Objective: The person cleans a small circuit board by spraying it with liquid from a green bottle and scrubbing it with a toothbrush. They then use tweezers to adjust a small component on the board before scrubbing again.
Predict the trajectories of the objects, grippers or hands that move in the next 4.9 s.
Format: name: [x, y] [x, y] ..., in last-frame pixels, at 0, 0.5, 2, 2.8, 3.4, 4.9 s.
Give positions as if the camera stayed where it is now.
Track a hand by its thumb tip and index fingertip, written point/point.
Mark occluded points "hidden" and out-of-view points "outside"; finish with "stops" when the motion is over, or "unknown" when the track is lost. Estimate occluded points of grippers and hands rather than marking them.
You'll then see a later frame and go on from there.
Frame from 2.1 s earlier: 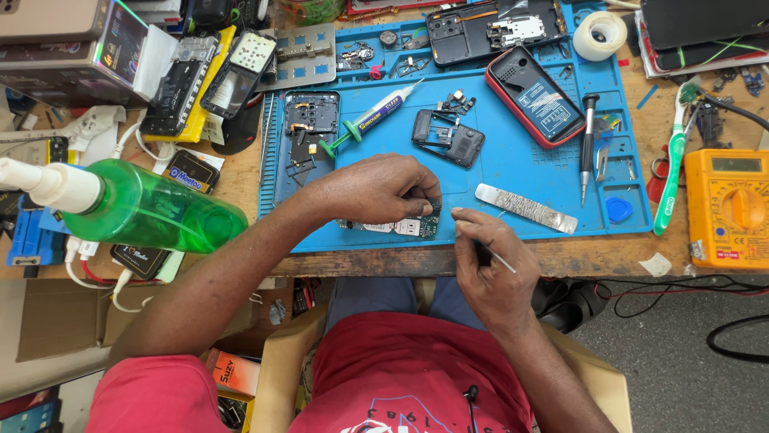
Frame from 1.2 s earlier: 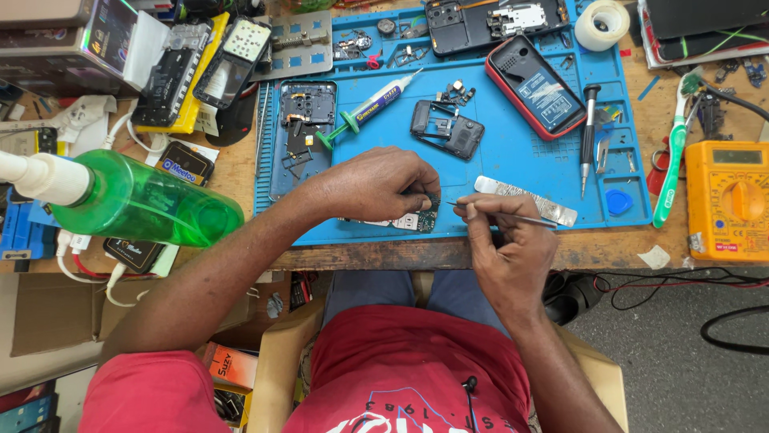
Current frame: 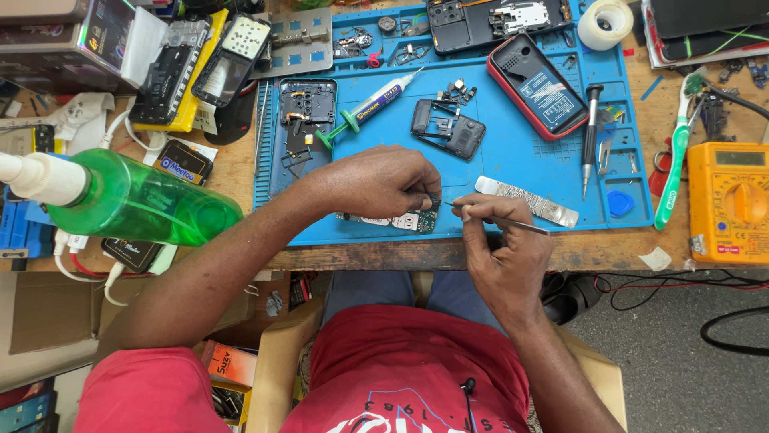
green and white toothbrush: [678, 153] [678, 153] [692, 141] [505, 200] [502, 218] [494, 212]
small green circuit board: [389, 218] [389, 216] [404, 208] [397, 208] [397, 209] [399, 216]
thin metal tweezers: [496, 218] [492, 213] [462, 168] stops
left hand: [427, 208]/[428, 202] [428, 207]/[429, 201] [444, 194]/[444, 192] [438, 197]/[447, 195] [436, 194]/[443, 193] [427, 202]/[441, 188]
right hand: [465, 210]/[472, 208] [464, 205]/[472, 205] [695, 139]/[717, 112] [496, 236]/[486, 177] [503, 242]/[489, 185] [495, 225]/[469, 184]

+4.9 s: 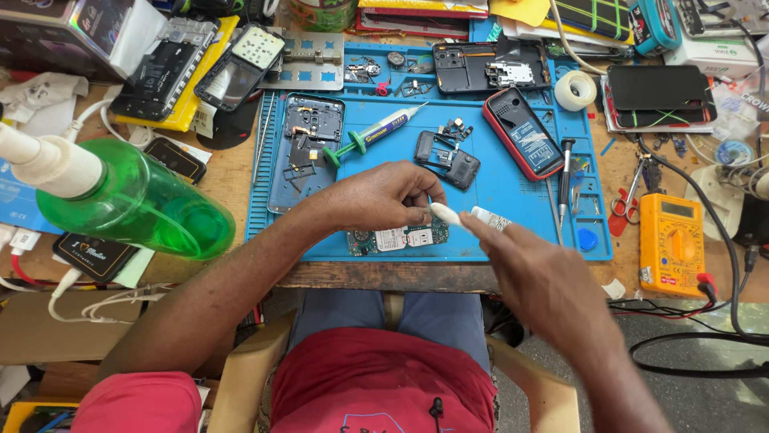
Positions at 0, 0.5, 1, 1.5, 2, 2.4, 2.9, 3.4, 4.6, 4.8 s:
green and white toothbrush: [495, 238] [496, 218] [496, 221] [503, 228] [503, 248] [500, 241] [521, 233] [521, 228] [571, 199] [578, 201]
small green circuit board: [398, 236] [391, 235] [391, 236] [390, 232] [392, 234] [389, 234] [391, 235] [389, 234] [412, 210] [438, 186]
left hand: [428, 224]/[439, 212] [420, 227]/[440, 198] [421, 227]/[439, 197] [423, 217]/[436, 208] [426, 212]/[436, 207] [421, 211]/[433, 204] [421, 213]/[433, 206] [423, 216]/[435, 213] [427, 183]/[443, 169] [433, 155]/[444, 134]
right hand: [493, 250]/[472, 211] [487, 222]/[481, 211] [488, 222]/[480, 211] [484, 239]/[479, 225] [485, 241]/[481, 231] [494, 244]/[491, 230] [496, 234]/[495, 219] [502, 229]/[497, 216] [549, 203]/[554, 179] [433, 220]/[444, 187]

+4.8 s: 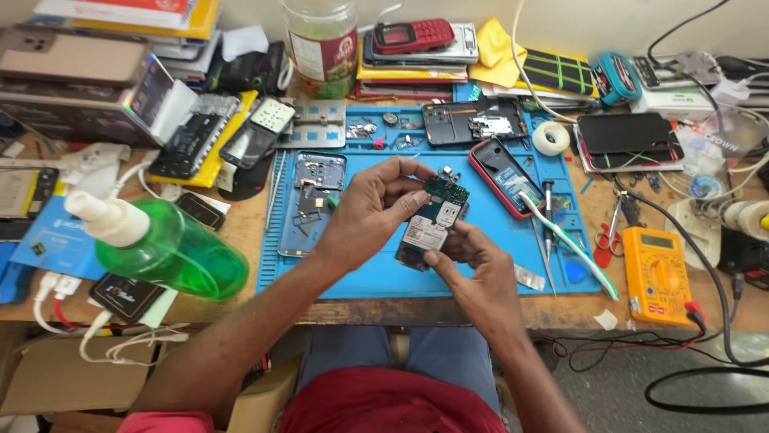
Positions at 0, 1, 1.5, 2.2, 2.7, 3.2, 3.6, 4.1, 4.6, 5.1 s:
small green circuit board: [431, 224] hidden hidden [408, 252] [390, 247] [357, 224] [317, 214] [375, 229] [383, 229] [383, 231]
right hand: [428, 254]/[437, 225] [427, 266]/[425, 253] unknown

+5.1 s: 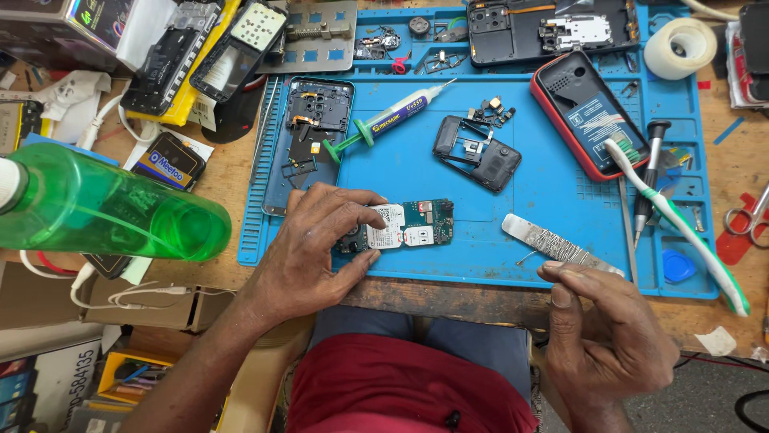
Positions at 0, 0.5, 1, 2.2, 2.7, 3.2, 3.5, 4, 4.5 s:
small green circuit board: [394, 226] [397, 229] [396, 229] [388, 253] [392, 252] [402, 259] [390, 250] [403, 242] [396, 246]
left hand: [373, 257]/[378, 229] [371, 257]/[381, 224] [372, 258]/[383, 220] [360, 282]/[370, 238] [364, 283]/[372, 243] [371, 290]/[380, 253] [369, 275]/[376, 234] [373, 267]/[386, 231] [374, 275]/[386, 237]
right hand: [560, 275]/[570, 275] [556, 276]/[565, 272] [552, 278]/[563, 270] [530, 240]/[532, 237] unknown

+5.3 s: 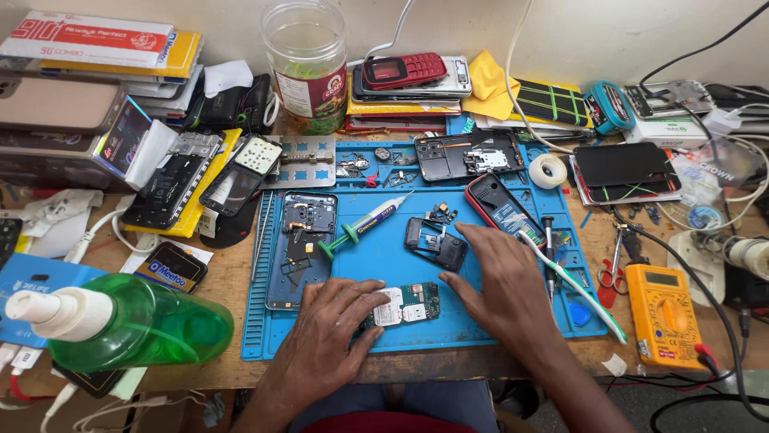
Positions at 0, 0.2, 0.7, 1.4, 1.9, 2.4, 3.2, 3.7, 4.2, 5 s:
flat silver metal strip: [498, 308] [497, 308] [495, 308] [505, 293] stops
left hand: [380, 331]/[385, 297] [378, 333]/[385, 298] [378, 330]/[385, 295] [379, 332]/[387, 297] [380, 333]/[388, 297] [379, 333]/[387, 297] [404, 329]/[413, 309] [400, 325]/[414, 309] [404, 325]/[413, 286] [401, 325]/[410, 288]
right hand: [447, 278]/[464, 225] [447, 264]/[462, 217] [499, 315]/[502, 288] [499, 320]/[505, 308] [500, 327]/[506, 321] [499, 325]/[507, 321] [488, 331]/[498, 325] [490, 334]/[501, 327] [487, 334]/[499, 327] [484, 335]/[495, 330]

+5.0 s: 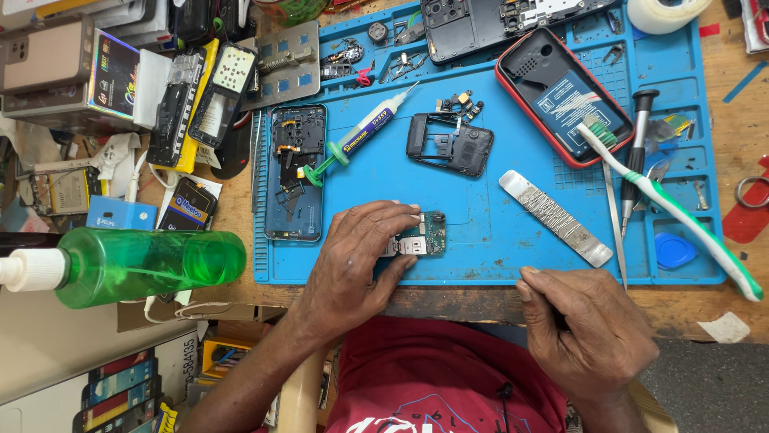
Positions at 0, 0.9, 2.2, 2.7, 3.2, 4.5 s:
small green circuit board: [395, 235] [400, 230] hidden hidden [456, 187] [456, 187]
left hand: [412, 261]/[415, 220] [404, 260]/[427, 244] unknown
right hand: [522, 276]/[535, 272] [527, 271]/[537, 268] [552, 286]/[560, 276] unknown

